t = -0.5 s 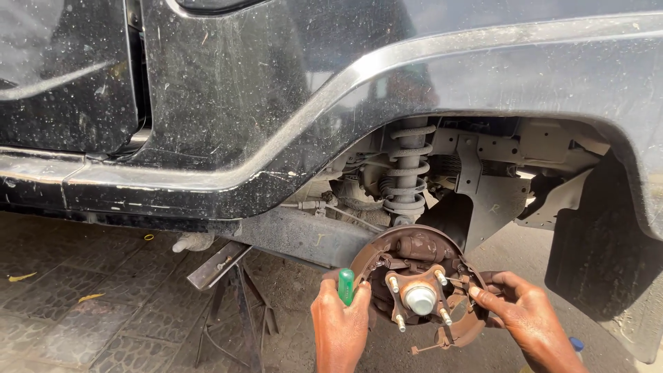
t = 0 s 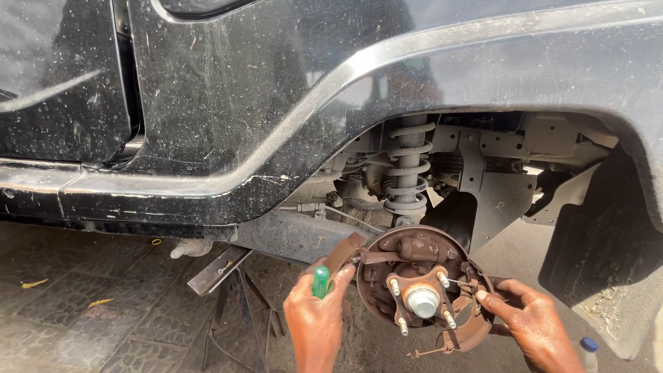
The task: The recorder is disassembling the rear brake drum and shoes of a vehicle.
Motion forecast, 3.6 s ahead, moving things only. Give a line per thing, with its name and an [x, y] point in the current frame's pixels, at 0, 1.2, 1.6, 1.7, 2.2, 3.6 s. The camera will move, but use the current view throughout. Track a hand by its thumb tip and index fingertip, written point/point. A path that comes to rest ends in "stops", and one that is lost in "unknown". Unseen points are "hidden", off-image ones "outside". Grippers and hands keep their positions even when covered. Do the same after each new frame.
green-handled screwdriver: [321, 282] hidden outside [364, 361] [391, 329] [394, 332]
rusty brake shoe with lever and spring: [476, 320] [465, 327] [461, 330] [460, 334] [453, 336] [449, 349]
right hand: [483, 293]/[484, 295] [475, 302]/[475, 296] [469, 310]/[467, 301] [468, 314]/[466, 303] [457, 320]/[459, 291] [452, 335]/[451, 318]

